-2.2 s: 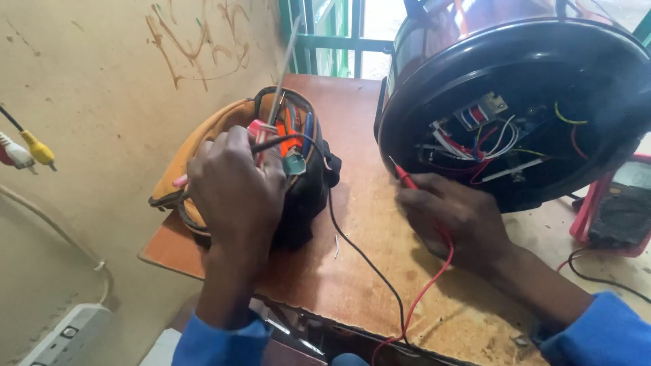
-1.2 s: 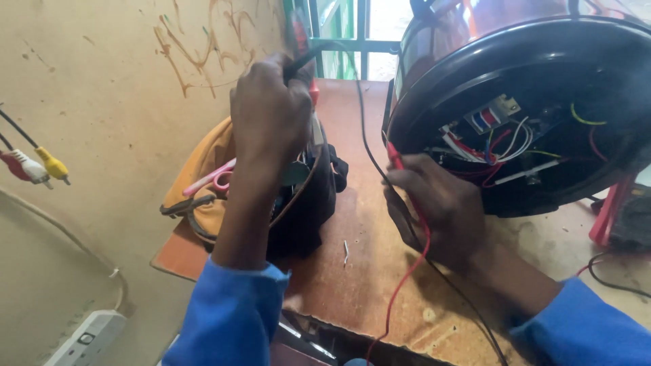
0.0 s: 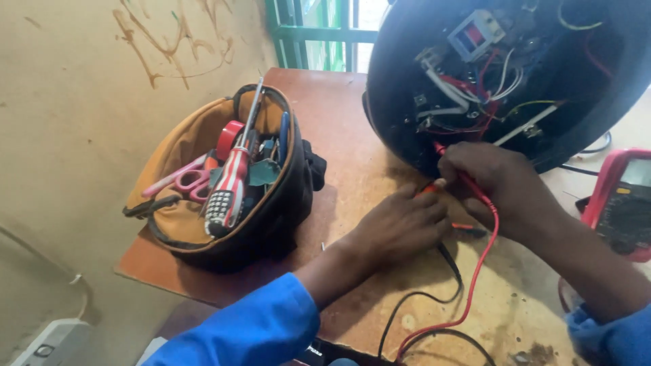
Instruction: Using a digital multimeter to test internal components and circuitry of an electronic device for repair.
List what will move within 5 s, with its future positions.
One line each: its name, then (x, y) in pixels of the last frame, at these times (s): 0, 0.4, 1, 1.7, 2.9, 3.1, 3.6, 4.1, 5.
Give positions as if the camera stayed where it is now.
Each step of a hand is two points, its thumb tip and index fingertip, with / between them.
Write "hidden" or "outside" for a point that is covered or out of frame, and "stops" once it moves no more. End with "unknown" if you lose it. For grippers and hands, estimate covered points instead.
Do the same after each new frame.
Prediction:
red multimeter probe: (463, 175) (459, 192) (496, 152) (524, 96) (530, 108) (530, 108) (527, 111) (525, 112) (521, 113)
black multimeter probe: (446, 253) (451, 240) (417, 200) (417, 152) (417, 148) (420, 147) stops
electric cooker with open black base: (503, 63) (508, 74) (520, 71) (508, 76) stops
left hand: (441, 231)/(435, 230) (440, 217)/(435, 218) (455, 187)/(448, 142) (446, 112)/(443, 100) (437, 117)/(435, 104) stops
right hand: (452, 204)/(460, 188) (459, 218)/(451, 197) (516, 164)/(503, 139) (505, 87)/(509, 63) (516, 98)/(514, 81) (519, 100)/(513, 79) (512, 102)/(510, 77) (514, 103)/(515, 78) (506, 107)/(514, 81)

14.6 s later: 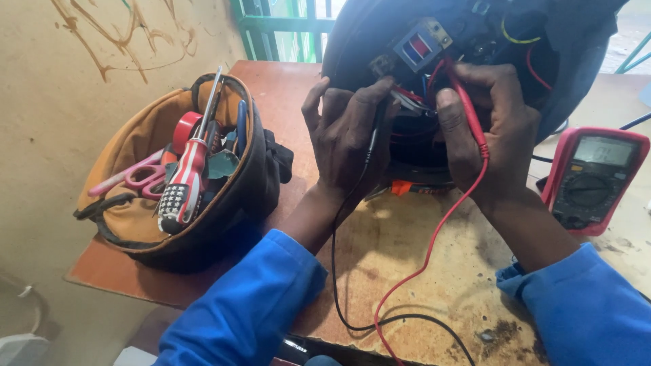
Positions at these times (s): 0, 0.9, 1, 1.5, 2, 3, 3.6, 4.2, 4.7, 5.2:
red multimeter probe: (468, 108) (469, 108) (469, 109) (469, 108) (469, 109) (466, 109) (460, 111) (457, 113) (474, 114) (491, 92)
right hand: (446, 93)/(459, 71) (448, 90)/(458, 72) (448, 90)/(458, 73) (447, 91)/(457, 72) (447, 91)/(457, 72) (448, 91)/(457, 71) (441, 95)/(457, 73) (437, 97)/(455, 74) (461, 94)/(460, 74) (481, 75)/(492, 58)

